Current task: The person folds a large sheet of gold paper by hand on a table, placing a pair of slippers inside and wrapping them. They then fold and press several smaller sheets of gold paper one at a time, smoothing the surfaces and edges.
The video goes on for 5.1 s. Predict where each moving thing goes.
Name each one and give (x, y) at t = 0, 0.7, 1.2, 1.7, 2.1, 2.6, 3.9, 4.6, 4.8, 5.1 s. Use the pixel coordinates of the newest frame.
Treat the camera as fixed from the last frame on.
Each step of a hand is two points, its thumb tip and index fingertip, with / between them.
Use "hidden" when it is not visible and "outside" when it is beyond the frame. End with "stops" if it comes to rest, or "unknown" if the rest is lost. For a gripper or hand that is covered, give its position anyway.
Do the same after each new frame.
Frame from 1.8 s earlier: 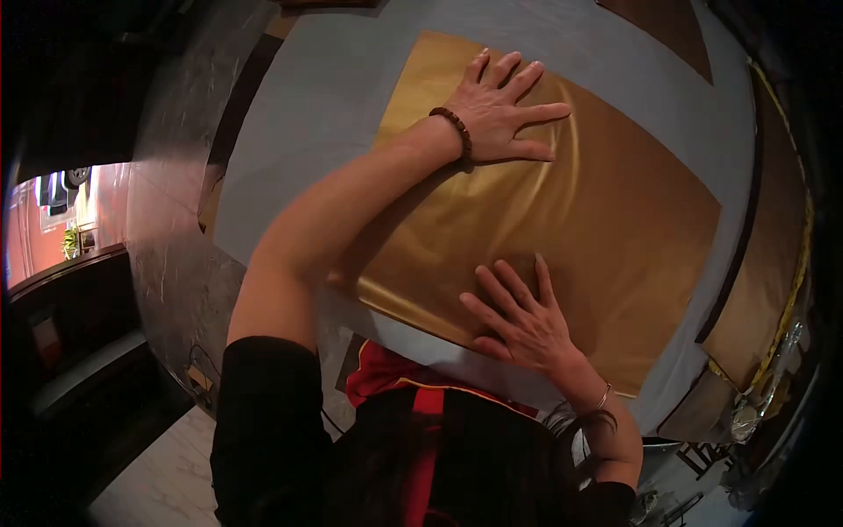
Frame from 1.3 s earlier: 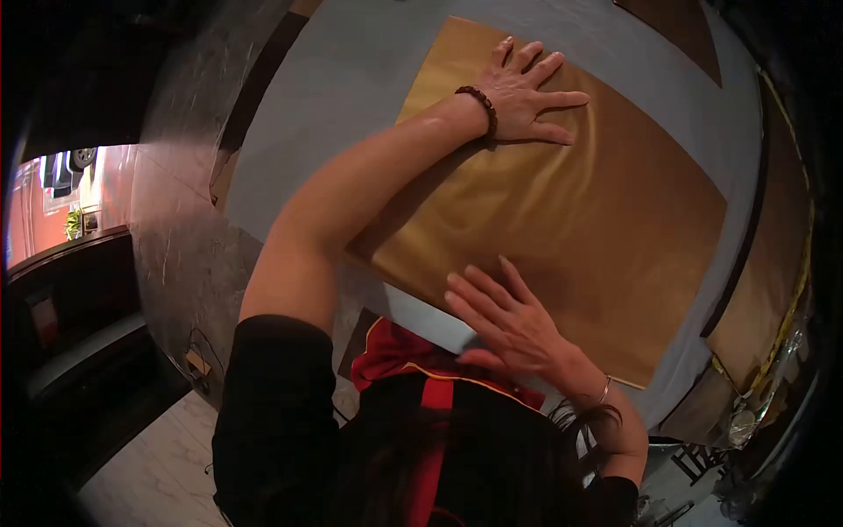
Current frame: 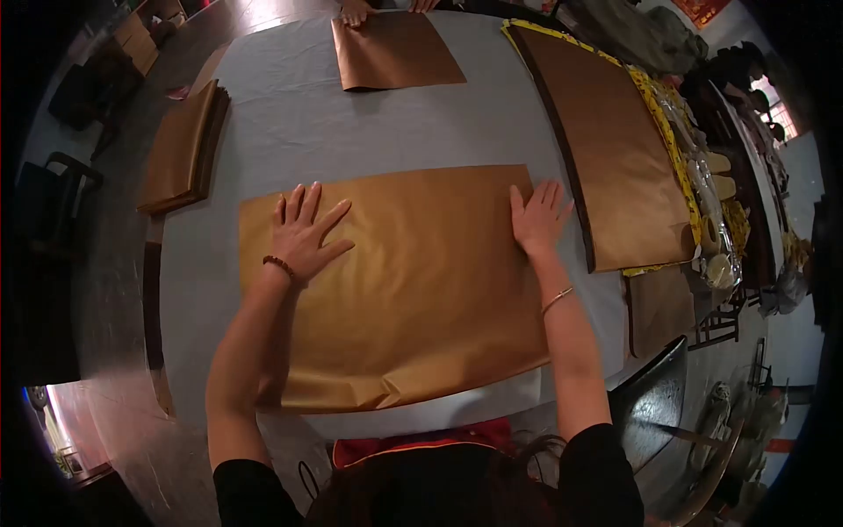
large gold paper sheet: (399, 283) (411, 285) (406, 291) (389, 296) (390, 296) (372, 312) (399, 304) (424, 307) stops
left hand: (345, 244)/(343, 205) (345, 243)/(343, 203) (347, 242)/(345, 202) (350, 242)/(346, 201) (353, 246)/(340, 194) (444, 373)/(413, 332) (422, 382)/(417, 342) (412, 377)/(415, 338) (417, 380)/(417, 338) (430, 398)/(422, 343)
right hand: (517, 191)/(549, 181) (499, 208)/(530, 187) (430, 319)/(433, 280) (418, 368)/(412, 316) (417, 372)/(410, 317) (420, 360)/(410, 313) (425, 350)/(417, 311) (381, 377)/(391, 339) (404, 391)/(412, 351) (462, 385)/(477, 348)

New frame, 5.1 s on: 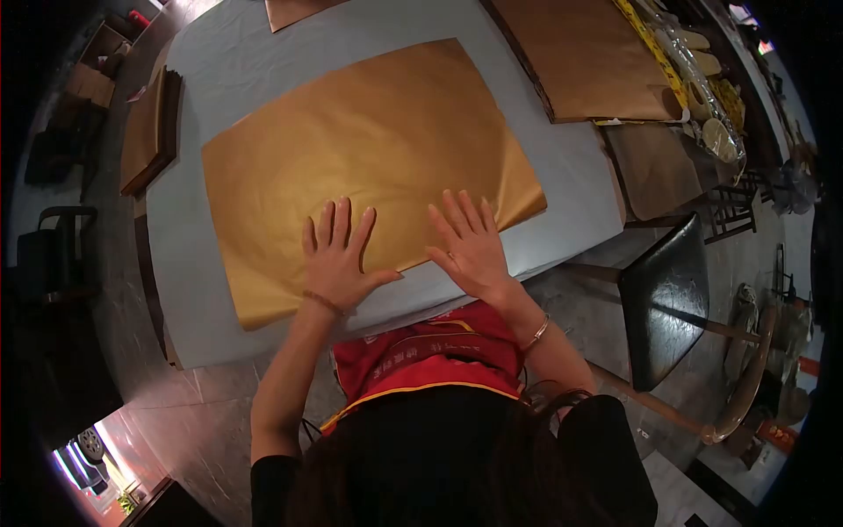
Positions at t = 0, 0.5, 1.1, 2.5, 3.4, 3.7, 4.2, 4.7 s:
large gold paper sheet: (366, 174) (364, 175) (331, 179) (344, 170) (346, 167) (348, 176) (344, 166) (324, 168)
left hand: (396, 275)/(370, 211) (395, 275)/(369, 211) (394, 272)/(362, 214) (331, 235)/(300, 200) (343, 218)/(320, 186) unknown
right hand: (427, 253)/(434, 208) (530, 210)/(565, 189) (378, 258)/(362, 215) (378, 271)/(363, 219) (293, 186)/(294, 152) (448, 94)/(472, 69) (379, 83)/(393, 52) (343, 135)/(345, 96)

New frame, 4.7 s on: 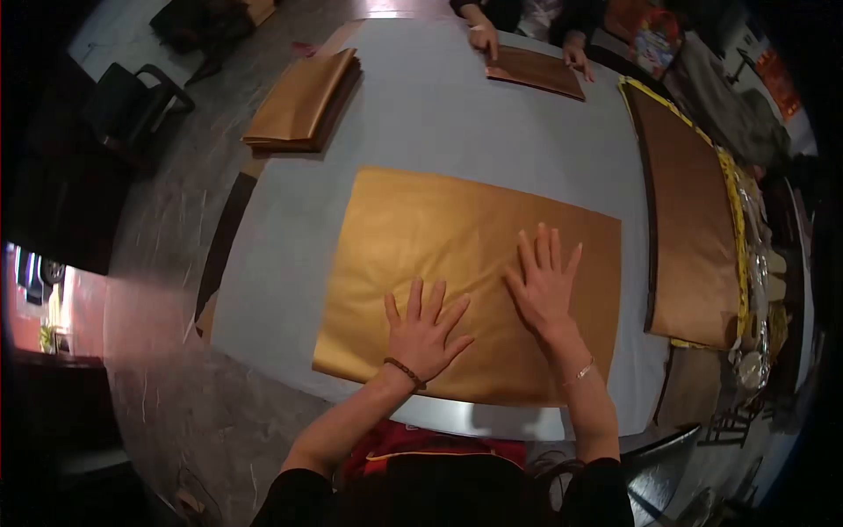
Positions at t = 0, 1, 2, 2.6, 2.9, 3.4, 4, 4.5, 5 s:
large gold paper sheet: (474, 287) (457, 295) (504, 313) (501, 339) (500, 348) (475, 354) (488, 390) (452, 375) (561, 515)
left hand: (468, 338)/(464, 298) (360, 339)/(350, 306) (472, 388)/(485, 373) (418, 392)/(444, 386) (405, 389)/(439, 384) (445, 434)/(459, 427) (416, 445)/(439, 427) (345, 414)/(366, 387) (95, 387)/(126, 348)
right hand: (506, 269)/(525, 234) (487, 331)/(497, 294) (486, 337)/(498, 298) (611, 383)/(625, 362) (578, 449)/(566, 431) (549, 442)/(543, 430) (573, 443)/(572, 424) (564, 398)/(570, 366) unknown

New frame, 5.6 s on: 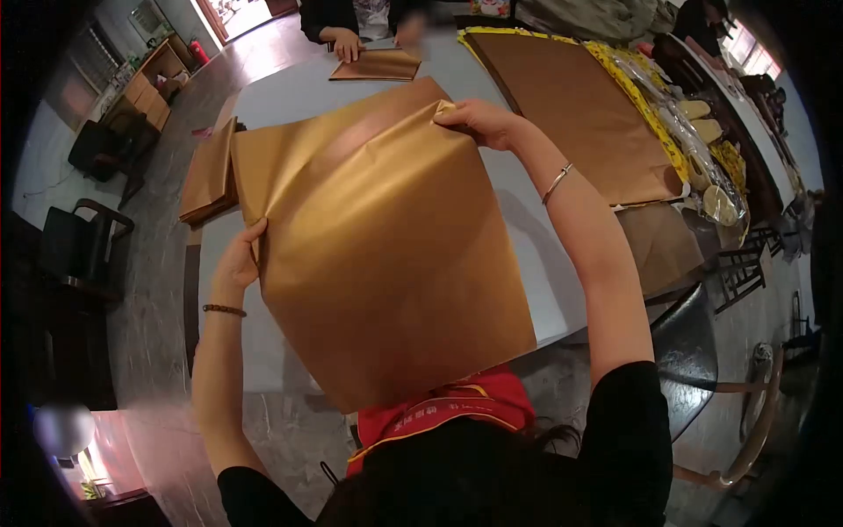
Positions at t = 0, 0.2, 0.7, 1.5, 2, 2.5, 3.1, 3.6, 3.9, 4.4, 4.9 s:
large gold paper sheet: (382, 244) (378, 251) (361, 180) (387, 222) (402, 259) (408, 273) (428, 267) (426, 278) (404, 282) (398, 255) (395, 257)
left hand: (263, 217)/(275, 213) (282, 223)/(293, 224) (267, 179)/(273, 194) (279, 293)/(302, 277) (313, 333)/(328, 317) (325, 352)/(331, 326) (332, 358)/(340, 337) (329, 372)/(345, 359) (322, 338)/(338, 336) (324, 305)/(329, 300) (313, 298)/(321, 293)
right hand: (431, 117)/(430, 121) (428, 141)/(429, 148) (420, 93)/(418, 101) (511, 247)/(500, 238) (520, 284)/(502, 297) (519, 300)/(506, 301) (523, 295)/(511, 289) (530, 309)/(519, 296) (539, 293)/(526, 288) (498, 251)/(492, 255) (505, 269)/(495, 257)

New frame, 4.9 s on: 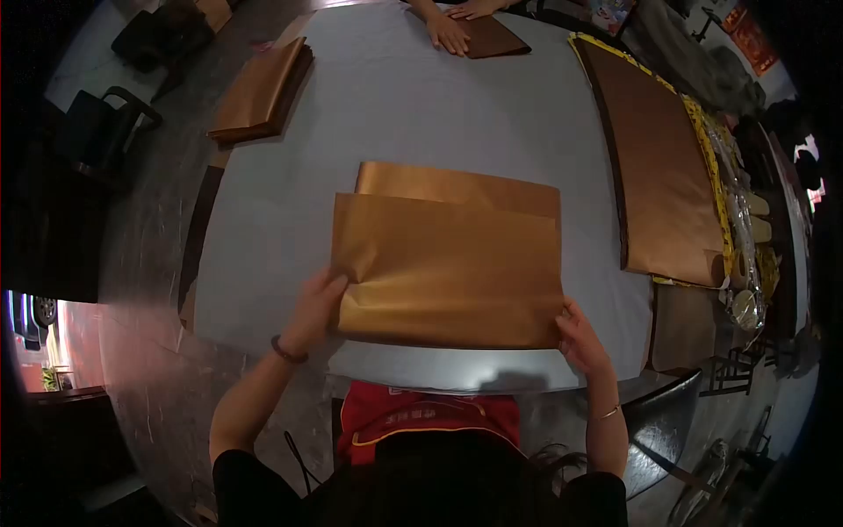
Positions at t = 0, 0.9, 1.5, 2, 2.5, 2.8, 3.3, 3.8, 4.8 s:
large gold paper sheet: (450, 261) (458, 268) (452, 272) (452, 275) (453, 275) (451, 274) (450, 275) (442, 273) (456, 288)
left hand: (343, 277)/(353, 271) (338, 303)/(326, 258) (336, 321)/(326, 288) (332, 314)/(339, 297) (335, 306)/(341, 292) (338, 307)/(344, 291) (335, 308)/(336, 285) (325, 317)/(322, 291) (380, 359)/(374, 326)
right hand: (558, 315)/(550, 295) (554, 323)/(556, 304) (554, 322)/(557, 302) (544, 327)/(561, 295) (539, 345)/(544, 325) (542, 346)/(544, 332) (536, 344)/(539, 333) (538, 342)/(540, 330) (401, 359)/(390, 344)

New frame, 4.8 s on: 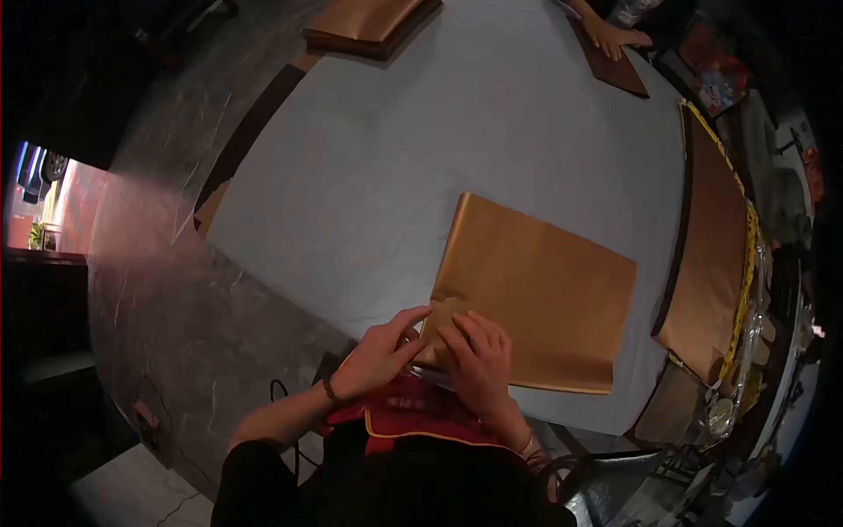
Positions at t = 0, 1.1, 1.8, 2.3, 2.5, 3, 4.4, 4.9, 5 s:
large gold paper sheet: (529, 300) (490, 309) (498, 315) (494, 301) (481, 262) (487, 261) (502, 289) (496, 279) (495, 278)
left hand: (421, 343)/(427, 305) (418, 376)/(420, 365) (425, 375)/(426, 369) (388, 280)/(387, 284) (392, 124)/(383, 101) (397, 272)/(399, 234) (546, 374)/(570, 354) (538, 362)/(567, 342) (536, 360)/(566, 340)
right hand: (446, 351)/(443, 333) (482, 246)/(462, 224) (475, 219)/(460, 212) (529, 191)/(523, 182) (574, 191)/(568, 171) (585, 317)/(594, 294) (562, 359)/(554, 349) stops

